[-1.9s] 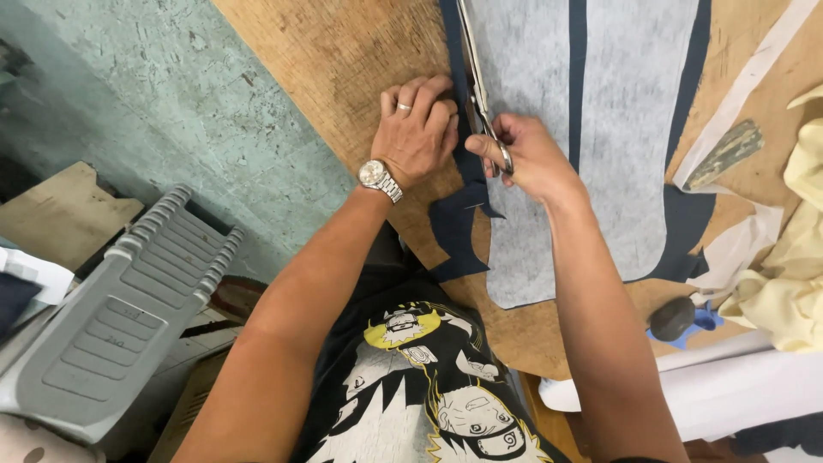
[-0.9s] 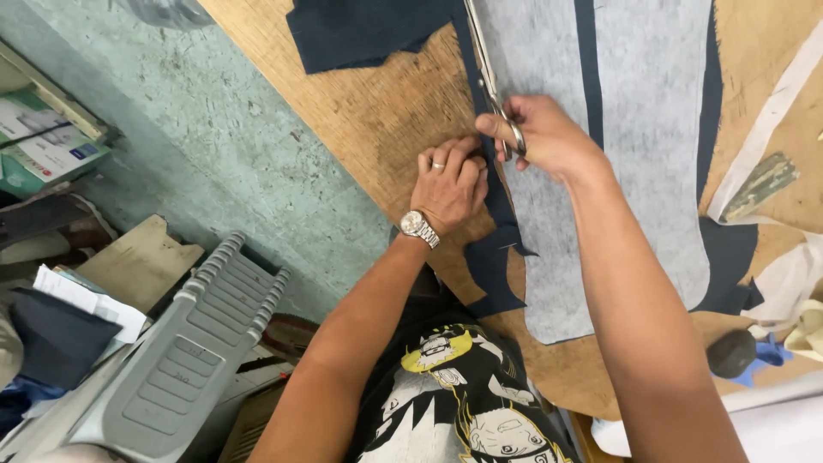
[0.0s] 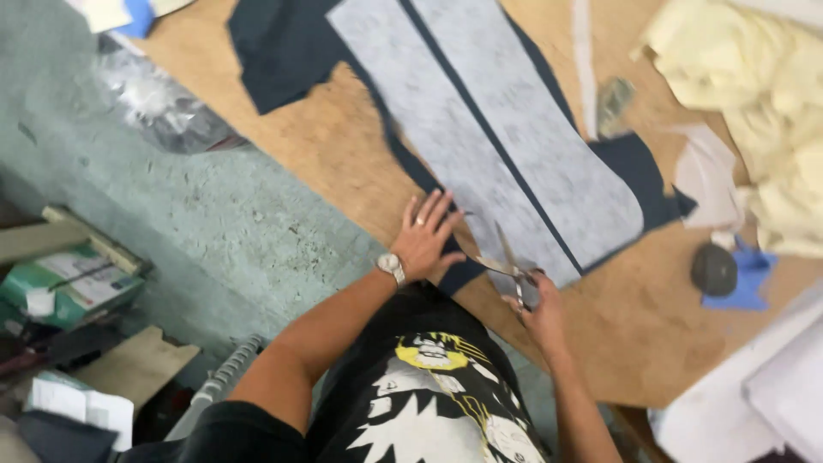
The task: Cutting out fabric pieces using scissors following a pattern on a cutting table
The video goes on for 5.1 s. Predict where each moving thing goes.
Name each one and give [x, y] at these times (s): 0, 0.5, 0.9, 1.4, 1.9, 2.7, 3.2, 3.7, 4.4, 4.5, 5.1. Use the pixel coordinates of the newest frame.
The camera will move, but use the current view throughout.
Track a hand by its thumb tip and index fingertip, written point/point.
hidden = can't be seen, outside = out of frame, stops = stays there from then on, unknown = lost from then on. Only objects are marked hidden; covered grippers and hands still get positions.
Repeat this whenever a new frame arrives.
metal tailor's scissors: [513, 270] [585, 341] [460, 267] [331, 171] [335, 138] [351, 119] [360, 106] [389, 109] [372, 78] [373, 72] [386, 56]
large navy fabric offcut: [283, 49] [319, 72] [308, 60] [306, 9] [319, 23] stops
left hand: [460, 250]/[460, 206] [336, 134]/[343, 126] [391, 171]/[410, 151] [315, 110]/[327, 100] [341, 104]/[357, 92] [339, 102]/[358, 90] [337, 100]/[357, 87] [338, 99]/[350, 92] [328, 70]/[330, 68] stops
right hand: [498, 293]/[526, 272] [558, 358]/[585, 352] [433, 271]/[438, 279] [317, 183]/[306, 198] [302, 139]/[310, 162] [319, 121]/[324, 143] [335, 106]/[337, 128] [363, 119]/[372, 141] [342, 73]/[344, 104] [341, 65]/[343, 98] [356, 45]/[352, 82]

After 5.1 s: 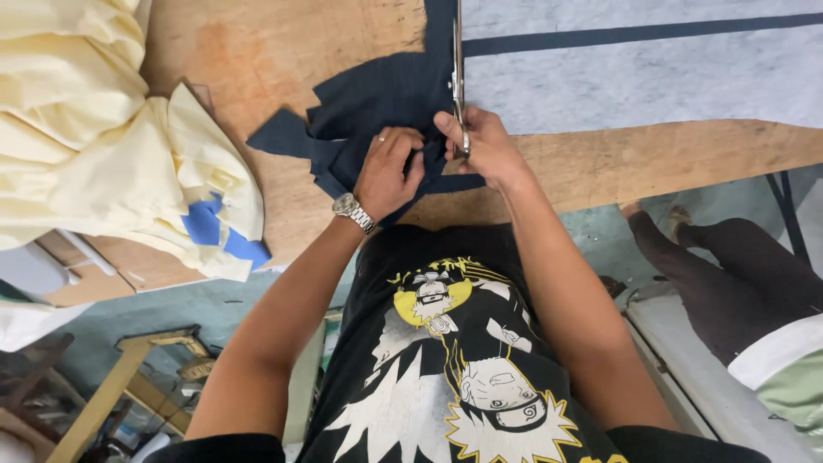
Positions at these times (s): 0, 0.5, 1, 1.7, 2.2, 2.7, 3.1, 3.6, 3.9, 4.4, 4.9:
metal tailor's scissors: [458, 85] [453, 43] [600, 31] outside [659, 51] [565, 231] [612, 287] [729, 225] [740, 217] [766, 199] [772, 174]
navy fabric panel with pale pattern pieces: [669, 32] [669, 32] [669, 32] [669, 32] [669, 32] [669, 32] [669, 32] [669, 32] [669, 32] [627, 18] [589, 57]
large navy fabric offcut: [375, 118] [370, 122] [294, 46] [295, 65] stops
left hand: [419, 152]/[420, 148] [418, 150]/[419, 147] [397, 58]/[406, 24] [510, 75]/[499, 24] [495, 69]/[490, 16] [499, 100]/[510, 46] [443, 118]/[449, 72] [628, 110]/[641, 50] [668, 136]/[702, 96] [716, 171]/[744, 127] [649, 199]/[659, 168]
right hand: [433, 113]/[447, 136] [430, 66]/[443, 98] [579, 81]/[616, 72] outside [640, 111]/[664, 108] [541, 260]/[560, 262] [584, 297]/[591, 312] [703, 246]/[705, 261] [735, 235]/[720, 248] [765, 218]/[741, 233] [769, 196]/[737, 211]

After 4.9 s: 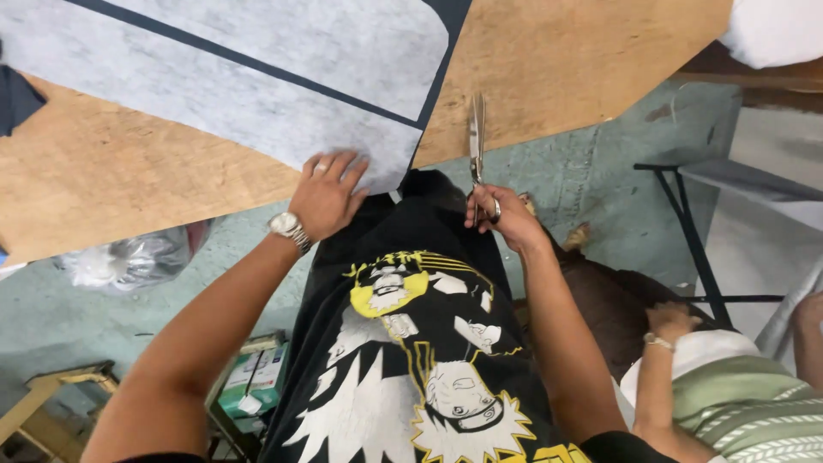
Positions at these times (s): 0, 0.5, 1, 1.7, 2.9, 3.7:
metal tailor's scissors: [477, 165] [479, 111] [481, 100] [486, 78] [467, 5] outside
navy fabric panel with pale pattern pieces: [238, 58] [287, 79] [330, 92] [340, 95] [332, 87] [311, 81]
small pointed navy fabric offcut: [450, 13] [455, 13] [463, 21] [475, 23] outside outside
left hand: [370, 195]/[371, 164] [449, 101]/[435, 66] [450, 68]/[436, 47] [452, 72]/[434, 48] [466, 71]/[437, 37] [460, 64]/[437, 40]
right hand: [472, 185]/[466, 205] [482, 138]/[490, 148] [474, 135]/[496, 133] [485, 115]/[510, 111] [487, 42]/[511, 14] [435, 31]/[463, 6]

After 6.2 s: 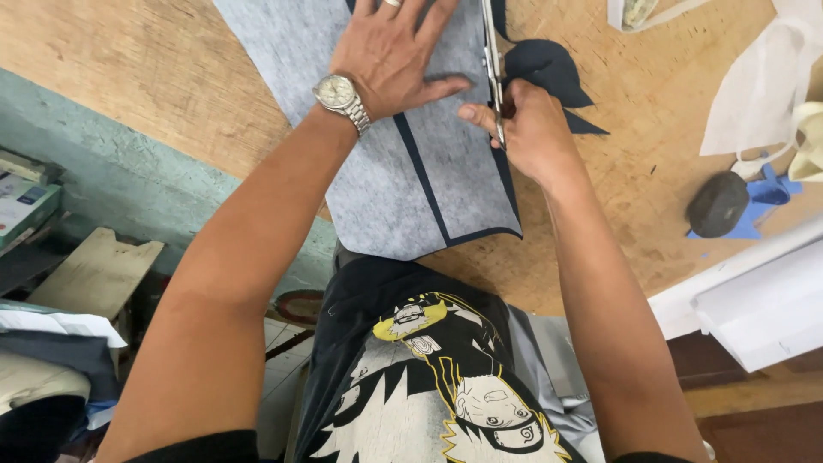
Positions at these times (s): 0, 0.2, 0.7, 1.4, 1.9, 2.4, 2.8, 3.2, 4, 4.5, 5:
metal tailor's scissors: [492, 59] [486, 40] [479, 3] outside outside outside [635, 140] [591, 248] [469, 286] [479, 155] outside
navy fabric panel with pale pattern pieces: [379, 58] [375, 56] [369, 47] [358, 23] [358, 23] [358, 23] [358, 23] [373, 55] [380, 110] [396, 147] [366, 97]
small pointed navy fabric offcut: [547, 71] [547, 71] [547, 71] [547, 71] [547, 71] [512, 34] [647, 149] [671, 182] stops
left hand: [470, 82]/outside [463, 82]/outside [471, 87]/outside [469, 90]/outside [473, 96]/outside [468, 90]/outside [447, 123]/[446, 43] [500, 108]/[495, 39] [450, 181]/[453, 113] [381, 7]/outside outside
right hand: [457, 109]/[500, 120] [448, 87]/[498, 100] [442, 48]/[491, 64] outside/[468, 4] outside [476, 26]/[510, 22] [591, 173]/[629, 160] [547, 269]/[559, 267] [434, 309]/[443, 311] [449, 194]/[488, 212] [403, 32]/[461, 31]

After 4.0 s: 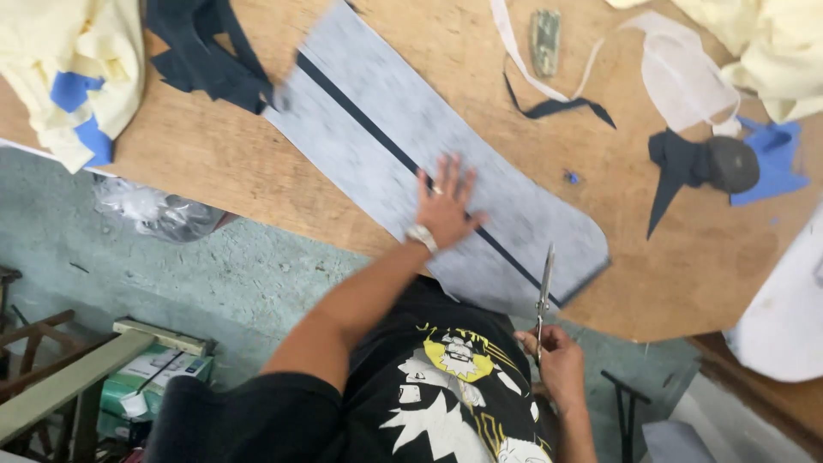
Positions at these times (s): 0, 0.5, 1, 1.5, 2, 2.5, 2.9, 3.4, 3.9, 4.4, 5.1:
metal tailor's scissors: [543, 305] [492, 171] [424, 83] [444, 78] [474, 95] [425, 79] [415, 76] [501, 104] [531, 312] [577, 321] [628, 286]
navy fabric panel with pale pattern pieces: [424, 177] [440, 194] [410, 159] [404, 153] [404, 153] [404, 153] [404, 153] [414, 166] [427, 163] [440, 159] [472, 182]
left hand: [489, 214]/[474, 169] [411, 124]/[396, 86] [402, 114]/[387, 81] stops
right hand: [518, 335]/[528, 339] [482, 203]/[517, 211] [421, 119]/[455, 111] [452, 109]/[485, 102] [495, 114]/[520, 117] [419, 114]/[452, 108] [408, 111]/[445, 104] [483, 141]/[509, 151] [507, 337]/[529, 350] [550, 337]/[564, 353] [599, 295]/[610, 309]

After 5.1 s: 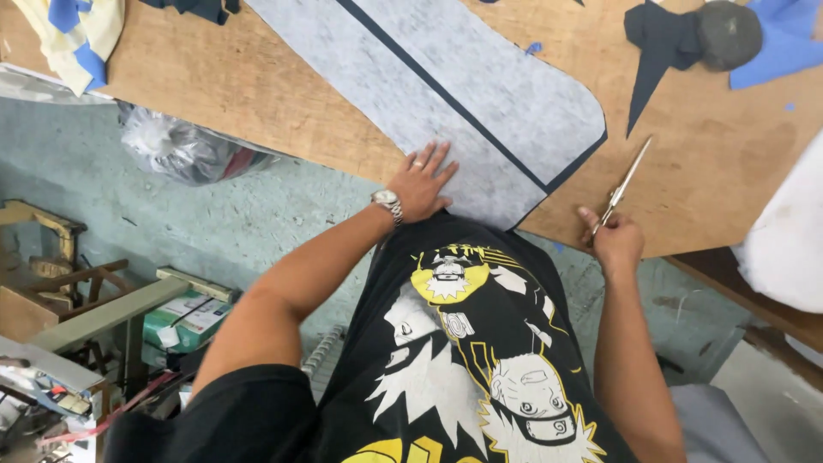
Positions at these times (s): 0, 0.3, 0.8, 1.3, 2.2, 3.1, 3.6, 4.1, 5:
metal tailor's scissors: [616, 197] [618, 183] [622, 154] stops
navy fabric panel with pale pattern pieces: [431, 80] [411, 66] [405, 54] [401, 103] [404, 71] [403, 32] [403, 38] [402, 76] [401, 99]
left hand: [450, 204]/[459, 164] [421, 219]/[443, 187] [363, 81]/[372, 36] [330, 116]/[338, 75] [349, 99]/[355, 58] [366, 93]/[369, 40] [356, 94]/[359, 39] [342, 123]/[339, 74] [358, 124]/[358, 76]
right hand: [583, 209]/[599, 227] [587, 208]/[607, 211] [521, 219]/[539, 226] [498, 217]/[505, 232] [495, 196]/[513, 204] [488, 189]/[507, 194] [494, 193]/[511, 197] [503, 191]/[513, 192] [501, 193]/[515, 189]

